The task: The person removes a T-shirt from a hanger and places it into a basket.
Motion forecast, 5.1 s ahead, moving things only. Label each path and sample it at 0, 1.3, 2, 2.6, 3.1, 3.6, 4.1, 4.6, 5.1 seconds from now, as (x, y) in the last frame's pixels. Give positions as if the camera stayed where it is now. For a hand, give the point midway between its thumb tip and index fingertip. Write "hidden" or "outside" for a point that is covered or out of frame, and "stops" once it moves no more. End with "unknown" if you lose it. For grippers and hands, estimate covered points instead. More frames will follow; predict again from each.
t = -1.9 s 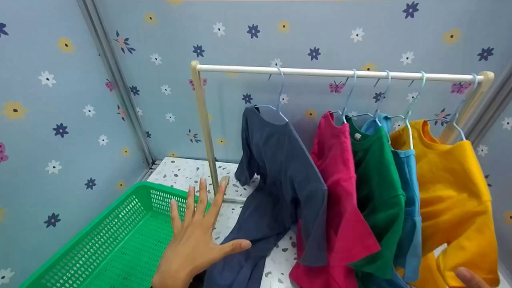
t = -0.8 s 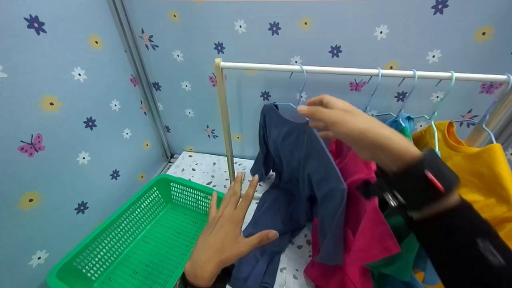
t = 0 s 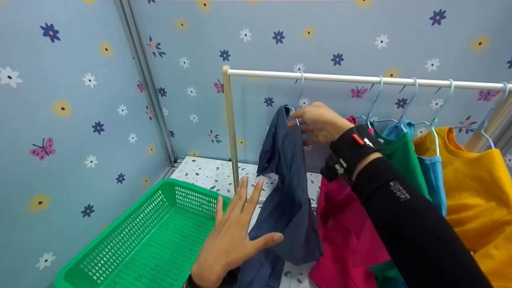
navy T-shirt: (288, 188) (285, 187) (285, 192) (286, 196) (287, 198) (289, 195) (294, 193) (300, 190) (293, 195)
pale blue wire hanger: (298, 114) (293, 124) (298, 140) (312, 141) (316, 145) (319, 151) (329, 157) (339, 157) (343, 166)
right hand: (286, 113) (282, 125) (287, 138) (299, 138) (305, 144) (308, 153) (317, 154) (327, 156) (331, 167)

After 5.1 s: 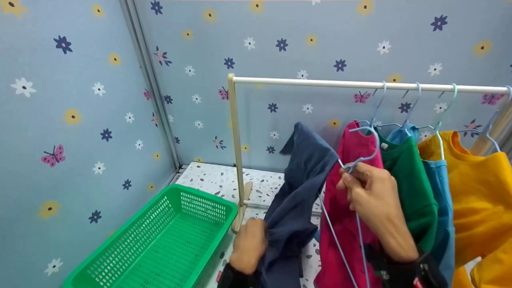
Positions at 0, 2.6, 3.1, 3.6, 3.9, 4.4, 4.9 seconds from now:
navy T-shirt: (298, 200) (299, 251) (300, 248) (302, 257) (283, 239) (189, 249) (191, 263)
pink T-shirt: (344, 220) (344, 220) (344, 220) (344, 220) (344, 220) (344, 220) (392, 222)
pale blue wire hanger: (347, 171) (330, 136) (321, 129) (331, 127) stops
left hand: (257, 231) (279, 253) (279, 252) (273, 256) (235, 226) (163, 233) (178, 246)
right hand: (335, 172) (315, 130) (308, 120) (330, 109) (360, 111) (373, 110) (359, 121)

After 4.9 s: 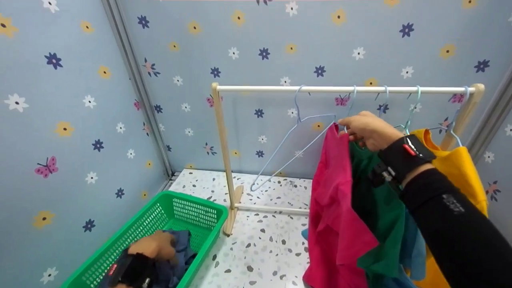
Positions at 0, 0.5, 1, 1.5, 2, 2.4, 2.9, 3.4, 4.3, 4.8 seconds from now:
navy T-shirt: (176, 258) (138, 274) stops
pink T-shirt: (336, 208) (338, 203) (336, 206) (326, 215) (328, 231) (332, 243) (326, 212) (325, 213) (310, 245) (319, 244)
pale blue wire hanger: (346, 122) (341, 117) (340, 116) (331, 136) (326, 155) (333, 160) (341, 158) (350, 170) (339, 261) (360, 264)
left hand: (171, 250) (192, 227) (215, 232) (280, 213) (323, 185) (334, 210) (337, 255) (310, 259) (284, 213) (298, 214)
right hand: (335, 123) (328, 117) (328, 116) (319, 137) (311, 157) (320, 161) (328, 156) (334, 171) (331, 262) unknown

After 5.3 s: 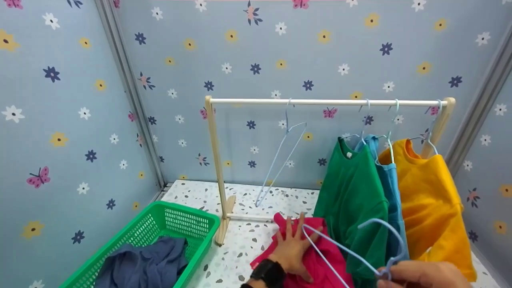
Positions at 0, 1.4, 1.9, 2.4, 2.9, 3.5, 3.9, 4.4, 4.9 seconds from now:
pink T-shirt: (314, 256) (242, 242) (156, 235) hidden hidden (162, 256) (161, 256) (145, 266) (145, 266)
green T-shirt: (354, 208) (354, 208) (354, 208) (354, 208) (354, 208) (347, 228) (331, 228) (316, 243) (318, 258)
pale blue wire hanger: (372, 270) (337, 149) (334, 146) (331, 146) (326, 141) stops
pale blue wire hanger: (362, 139) (362, 139) (362, 139) (362, 139) (362, 135) (358, 141) (350, 133) (341, 144) (328, 177)
left hand: (311, 248) (223, 233) (130, 220) unknown
right hand: (375, 274) (325, 135) (323, 133) (319, 139) (345, 125) (349, 140) (339, 131) (332, 142) (317, 184)

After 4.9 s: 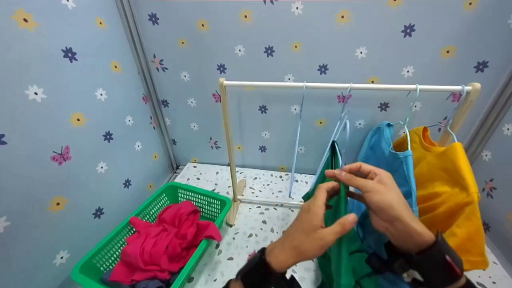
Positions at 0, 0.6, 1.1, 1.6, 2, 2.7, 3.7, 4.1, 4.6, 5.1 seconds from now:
green T-shirt: (340, 232) (339, 209) (342, 217) (346, 229) (326, 251) (333, 249) (324, 249) (325, 255) (285, 243) (217, 215)
light blue T-shirt: (386, 164) (386, 164) (386, 164) (386, 164) (386, 164) (386, 164) (386, 164) (386, 164) (369, 217) (346, 202)
pale blue wire hanger: (344, 160) (357, 172) (366, 173) (370, 184) (351, 218) (384, 223) (387, 140) (373, 133) (365, 132) (353, 125)
mint green wire hanger: (406, 129) (406, 129) (406, 129) (406, 129) (406, 129) (406, 129) (406, 129) (406, 129) (406, 129) (399, 109)
left hand: (341, 195) (357, 246) (357, 277) (337, 268) (301, 219) (343, 253) (335, 275) (318, 265) (277, 235) (211, 201)
right hand: (331, 167) (345, 168) (354, 169) (357, 179) (341, 215) (382, 223) (379, 118) (363, 111) (357, 121) (363, 117)

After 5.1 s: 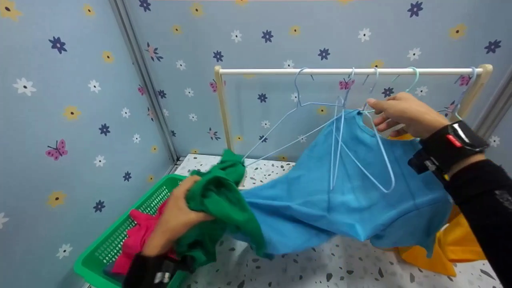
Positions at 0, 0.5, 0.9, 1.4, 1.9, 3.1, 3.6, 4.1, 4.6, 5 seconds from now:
green T-shirt: (216, 208) (176, 206) (170, 221) (157, 212) (171, 214) (171, 228) stops
light blue T-shirt: (348, 194) (326, 192) (321, 193) (326, 197) (324, 206) (328, 201) (338, 220) (306, 219) (318, 219) (328, 225)
mint green wire hanger: (404, 94) (375, 113) (368, 115) (372, 117) (367, 118) (374, 101) (363, 132) (367, 152) (370, 156) (375, 163)
left hand: (210, 193) (169, 182) (166, 198) (150, 189) (193, 220) (247, 200) (330, 190) (360, 204) (363, 250) (336, 261)
right hand: (366, 103) (385, 112) (367, 127) (370, 128) (360, 128) (358, 93) (349, 132) (353, 153) (358, 154) (361, 158)

